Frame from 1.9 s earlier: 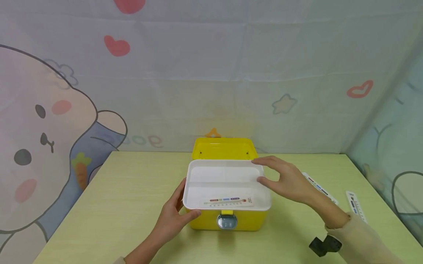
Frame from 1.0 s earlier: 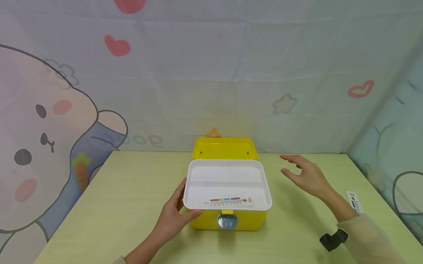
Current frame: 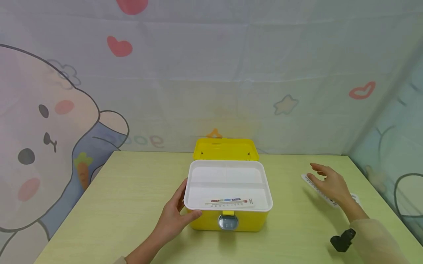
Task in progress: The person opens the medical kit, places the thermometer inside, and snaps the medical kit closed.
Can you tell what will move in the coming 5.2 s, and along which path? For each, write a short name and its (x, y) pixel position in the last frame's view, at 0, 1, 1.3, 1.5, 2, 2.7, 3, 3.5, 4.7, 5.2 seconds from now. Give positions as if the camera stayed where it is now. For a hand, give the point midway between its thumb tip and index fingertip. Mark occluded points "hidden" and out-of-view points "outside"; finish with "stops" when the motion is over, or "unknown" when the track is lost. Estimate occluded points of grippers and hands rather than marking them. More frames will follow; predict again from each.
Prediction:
thermometer in white case: (320, 191) (319, 188) (319, 188) (319, 188) (319, 188) (319, 187) (318, 185) (315, 181) (299, 171) (295, 168)
right hand: (302, 167) (307, 177) (307, 180) (307, 180) (306, 182) (306, 182) (305, 181) (303, 178) (290, 169) (286, 167)

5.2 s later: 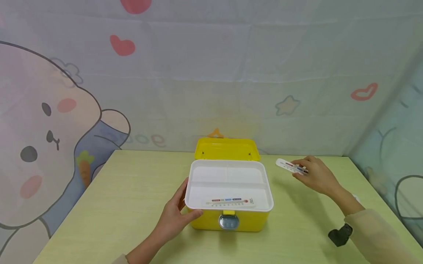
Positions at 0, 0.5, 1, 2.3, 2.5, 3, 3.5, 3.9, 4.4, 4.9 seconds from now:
thermometer in white case: (296, 169) (290, 168) (281, 167) (254, 176) (249, 179) (239, 184) (233, 187) (231, 189) (228, 188) (228, 192)
right hand: (286, 167) (280, 166) (272, 166) (246, 176) (242, 178) (232, 182) (227, 184) (225, 186) (222, 185) (221, 179)

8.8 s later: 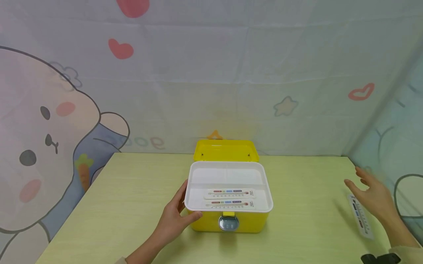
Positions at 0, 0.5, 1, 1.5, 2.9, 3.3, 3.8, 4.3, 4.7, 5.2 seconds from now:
thermometer in white case: (361, 216) (361, 216) (361, 216) (362, 218) (356, 209) (354, 201) (346, 191) (335, 182) (326, 179) (312, 175)
right hand: (341, 170) (344, 182) (346, 193) (348, 197) (344, 198) (342, 192) (332, 185) (319, 178) (311, 173) (299, 171)

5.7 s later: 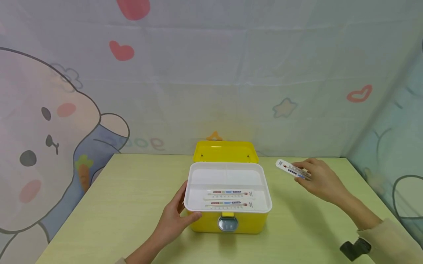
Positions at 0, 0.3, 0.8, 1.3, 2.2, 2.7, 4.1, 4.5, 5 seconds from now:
thermometer in white case: (297, 172) (291, 172) (278, 174) (266, 178) (249, 185) (239, 190) (226, 197) (225, 200) (225, 204)
right hand: (287, 170) (282, 171) (269, 173) (259, 177) (242, 183) (234, 186) (220, 194) (219, 195) (219, 190)

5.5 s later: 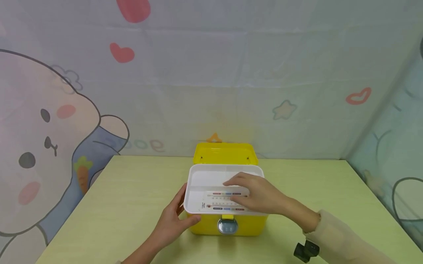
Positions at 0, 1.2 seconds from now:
left hand: (194, 194) (186, 173)
right hand: (225, 189) (248, 169)

